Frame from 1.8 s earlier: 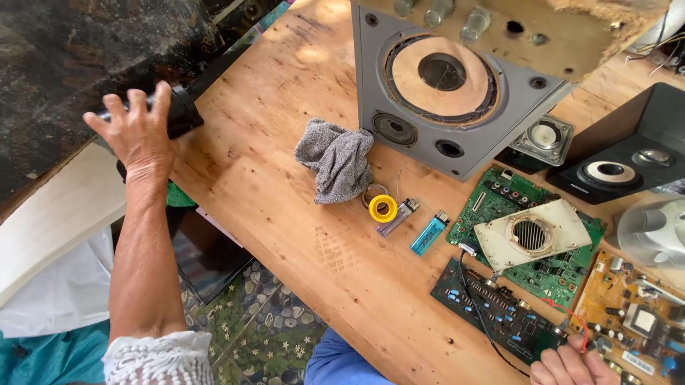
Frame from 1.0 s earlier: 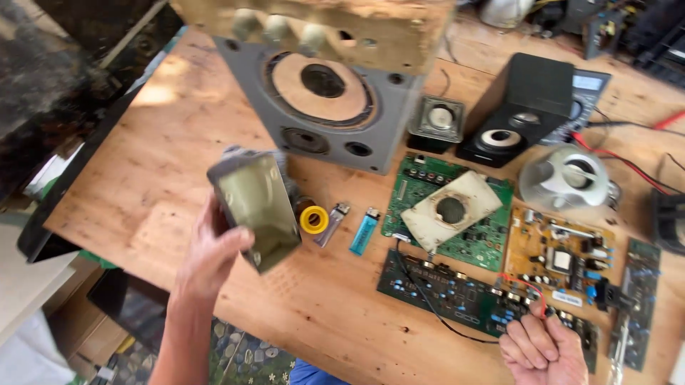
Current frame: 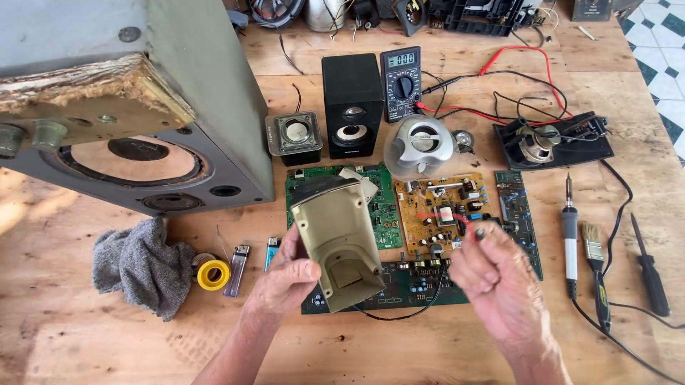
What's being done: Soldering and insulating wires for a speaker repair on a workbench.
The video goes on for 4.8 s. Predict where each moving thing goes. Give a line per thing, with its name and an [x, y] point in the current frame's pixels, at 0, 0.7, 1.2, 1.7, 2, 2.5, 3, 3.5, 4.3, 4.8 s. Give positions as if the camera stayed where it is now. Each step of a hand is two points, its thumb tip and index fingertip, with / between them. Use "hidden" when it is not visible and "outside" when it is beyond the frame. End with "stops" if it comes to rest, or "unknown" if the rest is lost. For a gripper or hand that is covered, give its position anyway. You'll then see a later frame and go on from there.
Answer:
black and beige plastic speaker housing: [338, 244] [385, 243] [387, 244] [385, 258] [338, 216] [353, 206] [356, 214] [383, 233] [374, 266] [376, 269]
small component with red wire: [469, 225] [432, 194] [409, 195] [380, 226] [339, 211] [343, 203] [343, 210] [365, 225] [361, 228] [359, 229]
small round metal speaker driver: [462, 140] [462, 140] [462, 140] [462, 140] [462, 140] [462, 140] [465, 137] [502, 159] [366, 251] [365, 254]
left hand: [318, 270]/[331, 212] [371, 241]/[373, 214] [367, 237]/[368, 225] [371, 249]/[378, 236] [315, 214]/[338, 192] [325, 200]/[341, 187] [330, 205]/[345, 196] [357, 225]/[366, 225] [354, 257]/[372, 248] [359, 276]/[362, 242]
right hand: [483, 238]/[469, 241] [448, 204]/[437, 206] [432, 210]/[421, 203] [388, 259]/[396, 237] [501, 162]/[503, 148] [476, 150]/[477, 148] [493, 140]/[488, 144] [535, 153]/[535, 169] [387, 269]/[395, 252] [398, 302]/[403, 286]

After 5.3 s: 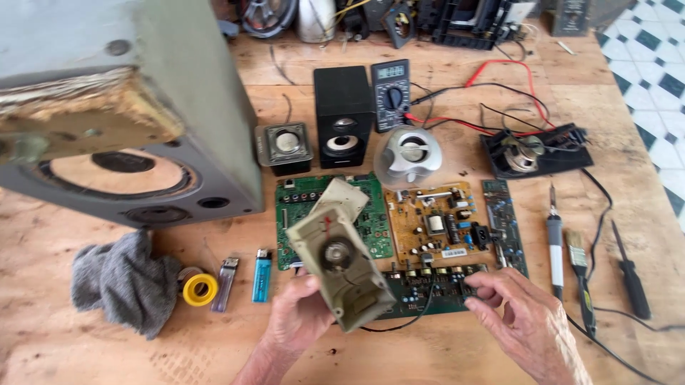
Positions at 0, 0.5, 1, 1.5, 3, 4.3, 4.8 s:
black and beige plastic speaker housing: [340, 267] [343, 276] [395, 301] [380, 294] [383, 295] [383, 229] [371, 221]
small component with red wire: [326, 227] [326, 240] [374, 261] [363, 252] [368, 254] [368, 201] [358, 195]
small round metal speaker driver: [336, 253] [343, 266] [388, 286] [374, 278] [377, 282] [371, 222] [361, 217]
beige speaker faceplate with grille: [340, 201] [340, 201] [340, 201] [340, 201] [340, 201] [322, 205] [314, 205]
left hand: [318, 283]/[338, 252] [334, 293]/[332, 261] [386, 309]/[381, 269] [370, 300]/[356, 261] [368, 302]/[367, 269] [335, 229]/[310, 188] [330, 230]/[302, 193]
right hand: [472, 302]/[470, 283] [516, 291]/[519, 276] [425, 306]/[411, 283] [529, 276]/[537, 273] [537, 261]/[545, 253] [400, 218]/[405, 230] [388, 214]/[397, 222]

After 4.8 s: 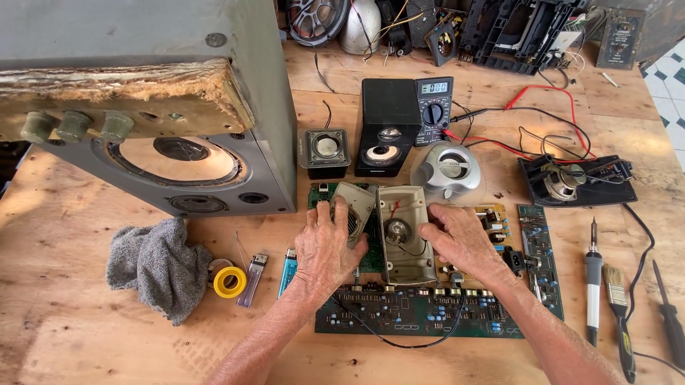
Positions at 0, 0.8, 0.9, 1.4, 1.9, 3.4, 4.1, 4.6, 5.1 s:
black and beige plastic speaker housing: [406, 235] [402, 237] [401, 238] [390, 238] stops
small round metal speaker driver: [397, 230] [394, 236] [392, 236] [385, 238] stops
yellow solder wire spool: [230, 281] [230, 281] [230, 281] [230, 281] [230, 281] [278, 275] [304, 296] [298, 305] [298, 305]
beige speaker faceplate with grille: [350, 214] [340, 224] stops
left hand: [362, 240]/[339, 200] [341, 240]/[319, 206] [317, 240]/[304, 209] [237, 301]/[220, 267] [236, 300]/[190, 267] [271, 286]/[290, 255] [302, 303]/[317, 273] [292, 310]/[316, 284] [303, 316]/[313, 283]
right hand: [423, 230]/[432, 239] [415, 223]/[427, 247] [419, 221]/[428, 245] [480, 258]/[474, 250] [519, 286]/[512, 267] [496, 326]/[474, 286] [322, 296]/[321, 294] [318, 291]/[319, 289] [303, 303]/[303, 302]

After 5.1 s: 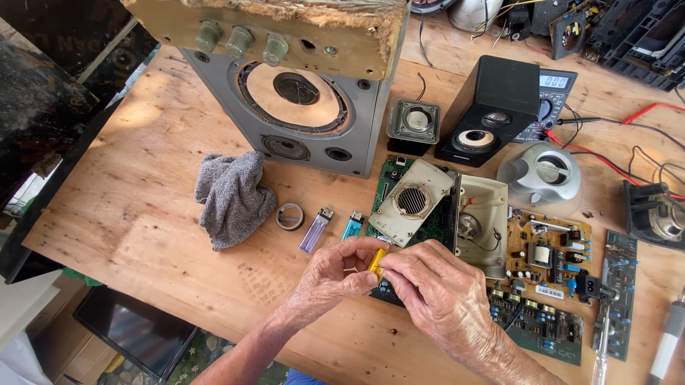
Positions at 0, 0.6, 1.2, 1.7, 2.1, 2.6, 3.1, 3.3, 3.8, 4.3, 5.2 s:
yellow solder wire spool: [378, 264] [367, 269] [294, 187] [313, 188] [310, 188] [310, 188] [315, 187] [317, 186] [381, 264] [387, 275] [373, 274]
left hand: [375, 276]/[388, 249] [365, 282]/[372, 256] [303, 199]/[288, 172] [316, 202]/[305, 174] [375, 278]/[372, 269] [359, 280]/[357, 280] [316, 202]/[309, 176] [318, 202]/[317, 171] [378, 286]/[377, 242] [390, 300]/[377, 262] [371, 277]/[371, 261]
right hand: [386, 264]/[386, 263] [390, 266]/[392, 265] [408, 268]/[409, 263] [399, 268]/[402, 265] [382, 280]/[384, 277] [380, 283]/[381, 283] [395, 282]/[394, 276] [409, 277]/[404, 272] [414, 288]/[418, 263] [398, 294]/[396, 274] [413, 289]/[417, 289]

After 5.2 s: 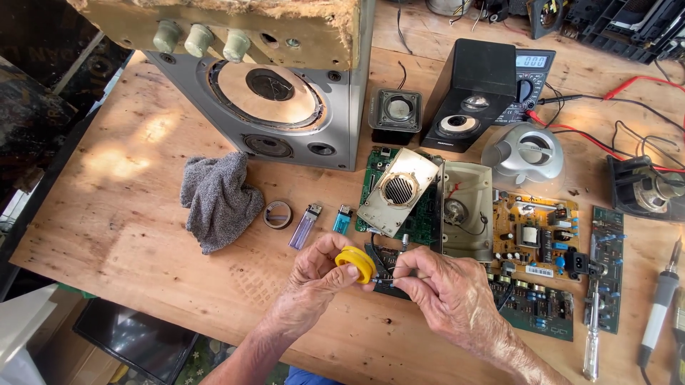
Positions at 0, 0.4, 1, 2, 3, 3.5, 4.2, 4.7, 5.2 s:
yellow solder wire spool: [355, 264] [353, 270] [348, 272] [364, 271] [371, 279] [376, 283] [380, 279] [384, 273] [411, 245]
left hand: [356, 268]/[356, 252] [354, 277]/[346, 266] [352, 278]/[341, 260] [368, 274]/[354, 271] [401, 281]/[403, 280] [408, 285]/[408, 289] [411, 283]/[409, 290] [416, 279]/[413, 278] [440, 250]/[435, 254]
right hand: [399, 277]/[403, 277] [404, 273]/[409, 272] [433, 267]/[416, 269] [405, 265]/[398, 264] [407, 278]/[403, 275] [426, 268]/[422, 266] [422, 276]/[418, 260] [423, 263]/[427, 265] [447, 240]/[441, 242]

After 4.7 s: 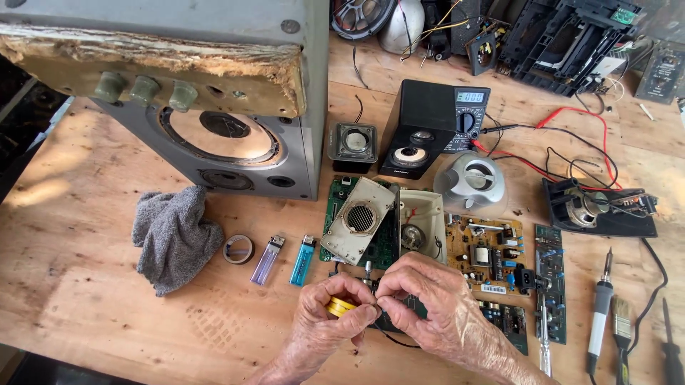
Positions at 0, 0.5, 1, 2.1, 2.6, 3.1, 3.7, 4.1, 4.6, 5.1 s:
yellow solder wire spool: [341, 307] [360, 279] [361, 280] [369, 282] [376, 293] [376, 291] [374, 291] [378, 289] [377, 292] [381, 303]
left hand: [375, 308]/[373, 307] [395, 279]/[391, 282] [397, 279]/[393, 287] [405, 281]/[400, 287] [408, 293]/[401, 299] [409, 298]/[405, 304] [411, 295]/[410, 297] [414, 299]/[407, 300] [409, 305]/[405, 304] [397, 295]/[402, 297]
right hand: [377, 294]/[381, 296] [400, 270]/[395, 271] [404, 271]/[402, 275] [420, 273]/[420, 272] [425, 284]/[415, 279] [431, 287]/[424, 280] [431, 283]/[425, 280] [435, 297]/[419, 286] [435, 311]/[417, 290] [416, 288]/[426, 300]

